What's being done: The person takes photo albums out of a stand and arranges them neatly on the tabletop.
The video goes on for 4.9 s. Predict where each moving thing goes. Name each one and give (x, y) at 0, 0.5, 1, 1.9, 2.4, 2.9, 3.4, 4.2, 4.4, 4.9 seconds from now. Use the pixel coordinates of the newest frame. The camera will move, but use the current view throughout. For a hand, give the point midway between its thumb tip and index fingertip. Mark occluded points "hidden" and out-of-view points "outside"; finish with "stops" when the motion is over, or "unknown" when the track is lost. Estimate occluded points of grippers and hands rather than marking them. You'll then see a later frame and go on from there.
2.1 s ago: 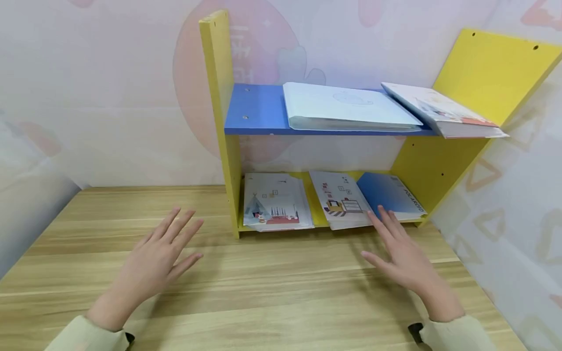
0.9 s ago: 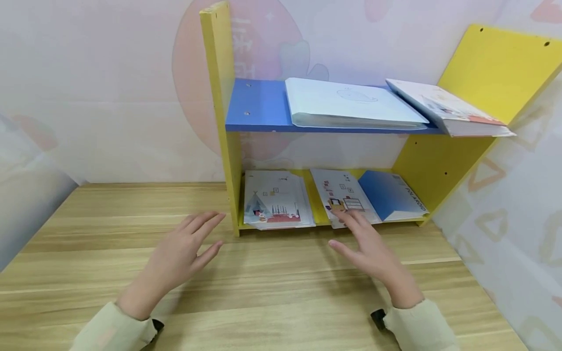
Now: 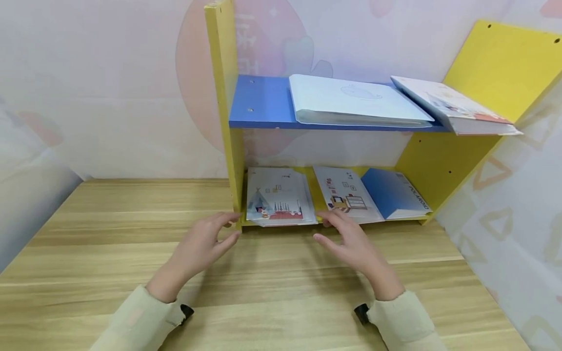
white photo album with tent illustration: (278, 196) (278, 196) (278, 196) (279, 196) (281, 201) (279, 203) (279, 204) (280, 206) stops
left hand: (234, 224) (243, 223) (245, 218) (244, 218) (246, 223) (243, 224) (243, 223) (244, 224) stops
right hand: (308, 225) (297, 226) (294, 224) (295, 224) (296, 228) (299, 228) stops

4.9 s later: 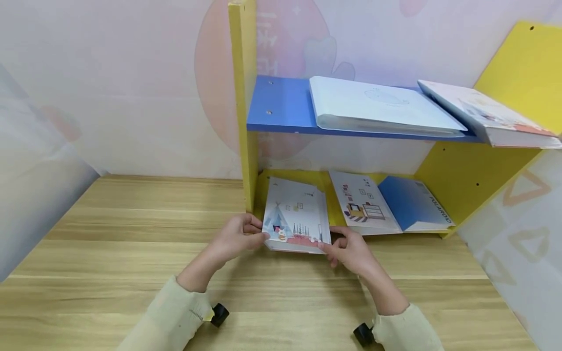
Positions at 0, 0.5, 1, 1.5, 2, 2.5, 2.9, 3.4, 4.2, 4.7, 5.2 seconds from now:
white photo album with tent illustration: (296, 214) (296, 216) (295, 216) (294, 217) (296, 219) (298, 224) (298, 223) (298, 223) (296, 229) (296, 236) (293, 247)
left hand: (258, 232) (258, 232) (258, 235) (258, 235) (261, 236) (262, 240) (261, 242) (259, 244) (256, 253) (255, 252) (253, 260)
right hand: (317, 236) (318, 237) (317, 240) (318, 240) (318, 240) (321, 243) (321, 245) (322, 246) (322, 251) (323, 259) (321, 267)

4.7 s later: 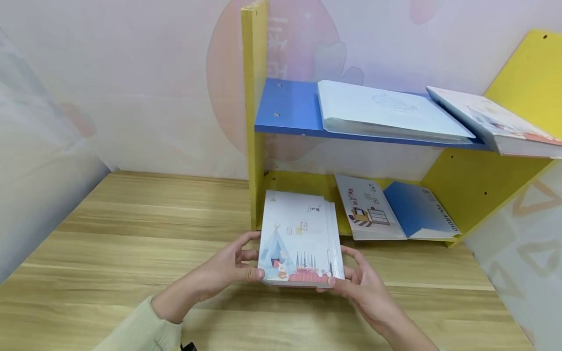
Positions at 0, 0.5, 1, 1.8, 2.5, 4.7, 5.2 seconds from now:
white photo album with tent illustration: (299, 238) (296, 248) (293, 259) (275, 265) (254, 265) (198, 259) (196, 240)
left hand: (258, 251) (256, 260) (255, 269) (236, 274) (213, 275) unknown
right hand: (325, 261) (323, 270) (321, 278) (302, 281) (279, 282) (226, 275) (222, 260)

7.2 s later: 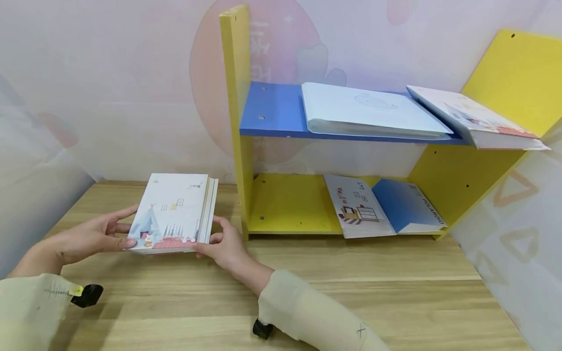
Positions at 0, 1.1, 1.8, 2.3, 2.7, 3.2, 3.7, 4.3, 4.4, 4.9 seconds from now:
white photo album with tent illustration: (174, 212) (175, 214) (176, 218) (174, 218) (173, 218) (170, 221) (170, 225) stops
left hand: (133, 221) (136, 224) (136, 225) (137, 224) (136, 224) (137, 222) (134, 222) (128, 212) (130, 211) (150, 213)
right hand: (195, 230) (197, 232) (196, 234) (196, 235) (193, 237) (192, 246) (195, 249) (197, 249) (197, 249) (205, 252)

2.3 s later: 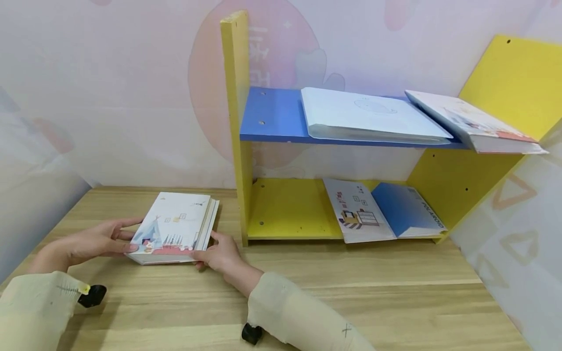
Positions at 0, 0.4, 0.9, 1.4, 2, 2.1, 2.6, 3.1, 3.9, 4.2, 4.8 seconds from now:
left hand: (134, 231) (133, 231) (134, 229) (131, 228) (125, 218) (127, 218) (147, 220) (170, 223) (200, 235) (212, 237) (236, 239)
right hand: (194, 241) (191, 243) (190, 252) (194, 256) (196, 256) (196, 256) (204, 259) (221, 259) (254, 246) (273, 240) (298, 232)

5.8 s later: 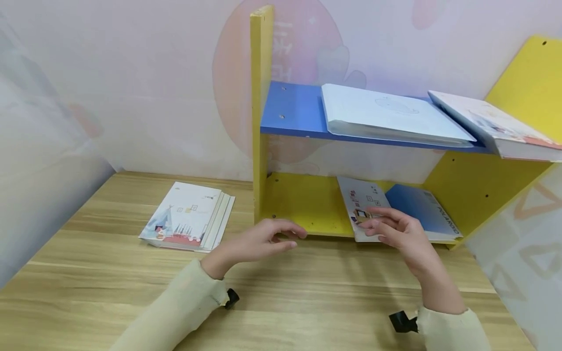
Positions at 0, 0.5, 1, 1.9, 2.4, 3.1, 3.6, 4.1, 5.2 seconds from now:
white photo album with shop illustration: (364, 201) (364, 201) (364, 201) (364, 201) (364, 201) (370, 209) (372, 211) (372, 211) (375, 217)
left hand: (295, 240) (312, 241) (325, 230) (340, 226) (343, 221) stops
right hand: (360, 216) (380, 215) (397, 218) (408, 232) (401, 236) (397, 238) (393, 237) stops

